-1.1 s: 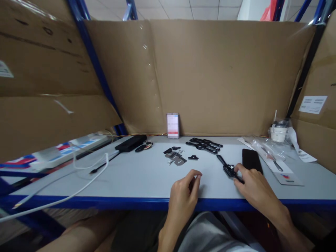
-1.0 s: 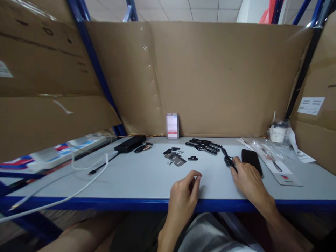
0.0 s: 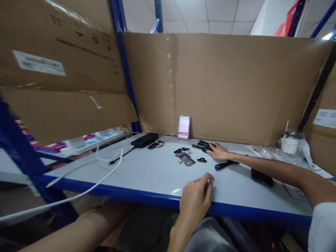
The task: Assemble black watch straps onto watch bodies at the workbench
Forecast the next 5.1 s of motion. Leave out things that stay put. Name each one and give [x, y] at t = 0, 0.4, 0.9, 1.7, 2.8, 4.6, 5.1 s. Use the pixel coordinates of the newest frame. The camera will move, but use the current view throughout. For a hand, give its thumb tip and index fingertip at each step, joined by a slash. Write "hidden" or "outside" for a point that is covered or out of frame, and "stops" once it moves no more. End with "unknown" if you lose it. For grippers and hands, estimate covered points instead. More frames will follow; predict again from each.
black strap-shaped body with fitted metal plate: [228, 163] [228, 163] [234, 165] [224, 152] stops
black strap-shaped body: [205, 149] [199, 156] [202, 157] [202, 157] [208, 154] hidden [236, 156]
left hand: [210, 180]/[213, 184] [210, 181]/[214, 183] [209, 180]/[212, 183] [204, 186]/[211, 191] [205, 189]/[211, 194] unknown
right hand: [206, 151]/[208, 145] [200, 152]/[204, 151] [238, 172]/[230, 166] [223, 148]/[217, 149] [213, 157]/[219, 161] unknown

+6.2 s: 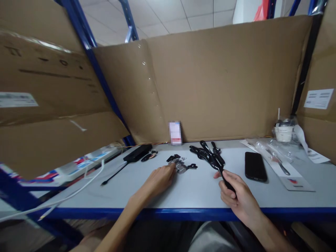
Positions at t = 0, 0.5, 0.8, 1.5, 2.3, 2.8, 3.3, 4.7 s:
black strap-shaped body: [216, 162] [217, 162] [214, 163] [215, 162] [211, 163] [216, 161] [212, 173] [204, 168]
slotted silver metal plate: [181, 169] [181, 169] [181, 169] [185, 181] [196, 193] [197, 181] [195, 176] hidden
left hand: [173, 170]/[173, 174] [176, 170]/[175, 175] [160, 167]/[158, 170] [183, 188]/[191, 184] [192, 214]/[203, 194] [190, 191]/[195, 181] [195, 180]/[199, 173] [195, 175]/[199, 173]
right hand: [221, 171]/[216, 178] [223, 170]/[218, 177] [222, 170]/[216, 179] [221, 172]/[216, 180] [221, 170]/[214, 183] [227, 178]/[227, 180] [227, 179]/[222, 175] [207, 153]/[211, 152]

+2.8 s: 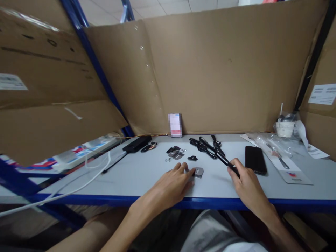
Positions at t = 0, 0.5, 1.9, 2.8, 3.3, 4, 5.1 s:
black strap-shaped body: [218, 153] [212, 164] [204, 160] [206, 158] [207, 159] [212, 157] [211, 154]
slotted silver metal plate: [198, 172] [197, 167] hidden [198, 164] [195, 165] [192, 164] [193, 163]
left hand: [191, 181]/[195, 172] [196, 171]/[200, 165] [196, 167]/[200, 164] [196, 167]/[198, 166] [189, 160]/[194, 155] [192, 170]/[192, 160] [196, 162]/[192, 158]
right hand: [228, 170]/[228, 172] [228, 171]/[223, 167] [208, 146]/[211, 145] [215, 161]/[214, 159] [218, 163]/[219, 162] [217, 168]/[221, 176] [213, 169]/[214, 174]

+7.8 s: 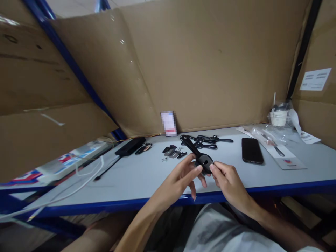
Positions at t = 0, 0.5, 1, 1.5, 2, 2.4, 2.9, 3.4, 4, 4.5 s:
black strap-shaped body: [205, 163] [202, 168] [202, 168] [202, 168] [202, 169] [202, 170] [202, 170] [211, 156] [209, 158] [208, 159]
slotted silver metal plate: [206, 162] [204, 167] [205, 167] [206, 167] [205, 169] [205, 169] [205, 168] [214, 154] [212, 156] [210, 157]
small black cap plate: hidden hidden hidden hidden hidden hidden hidden [178, 156] [181, 155] [185, 160]
left hand: [208, 166]/[204, 165] [209, 160]/[201, 171] [208, 159]/[200, 171] [206, 159]/[202, 169] [206, 159]/[203, 169] [206, 159]/[202, 170] [205, 159]/[201, 171] [170, 147]/[169, 151] [174, 160]/[182, 155] [182, 164]/[188, 158]
right hand: [209, 163]/[217, 179] [206, 169]/[215, 184] [204, 168]/[209, 184] [205, 168]/[209, 187] [205, 169]/[208, 188] [205, 169]/[209, 188] [205, 169]/[209, 189] [214, 157]/[216, 173] [213, 159]/[214, 175] [211, 160]/[212, 177]

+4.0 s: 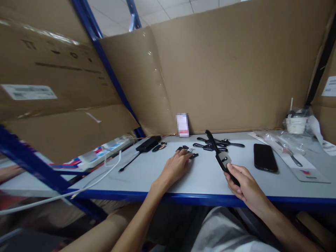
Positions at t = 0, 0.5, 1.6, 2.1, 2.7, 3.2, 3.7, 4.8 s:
black strap-shaped body: [222, 161] [221, 162] [212, 174] [209, 177] stops
slotted silver metal plate: [225, 159] [223, 160] [215, 170] [215, 173] [218, 172] hidden hidden hidden
small black cap plate: [193, 156] [197, 161] [209, 169] [207, 174] [211, 175] stops
left hand: [187, 160]/[194, 156] [194, 165]/[199, 159] [207, 167]/[206, 167] [207, 171]/[207, 173] [213, 184]/[218, 167] [213, 185]/[217, 166] [211, 187]/[216, 163] [210, 184]/[215, 165]
right hand: [227, 162]/[226, 179] [224, 164]/[224, 180] [215, 174]/[220, 191] [211, 178]/[220, 193] [214, 175]/[223, 192] stops

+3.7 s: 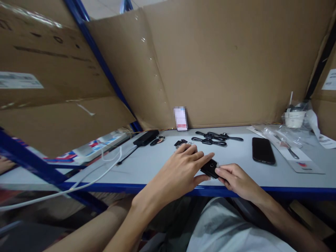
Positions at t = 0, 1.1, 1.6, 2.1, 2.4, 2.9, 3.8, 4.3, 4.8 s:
black strap-shaped body: [210, 169] [210, 169] [210, 169] [210, 170] [210, 171] [210, 171] [210, 172] [209, 171] [212, 162]
small black cap plate: [209, 167] [210, 168] [209, 168] [208, 167] [210, 169] [209, 170] [209, 171] [209, 170] [213, 161]
left hand: [210, 178]/[215, 155] [209, 176]/[214, 158] [209, 177]/[213, 158] [211, 174]/[214, 157] [207, 162]/[203, 170] [207, 162]/[202, 171] [206, 163]/[201, 173] [205, 163]/[201, 173] [152, 131]/[165, 137]
right hand: [213, 168]/[221, 183] [213, 167]/[221, 185] [214, 167]/[221, 185] [213, 168]/[221, 186] [212, 168]/[221, 186] [211, 169]/[220, 187] [212, 168]/[221, 187] [212, 166]/[221, 185] [217, 160]/[224, 179]

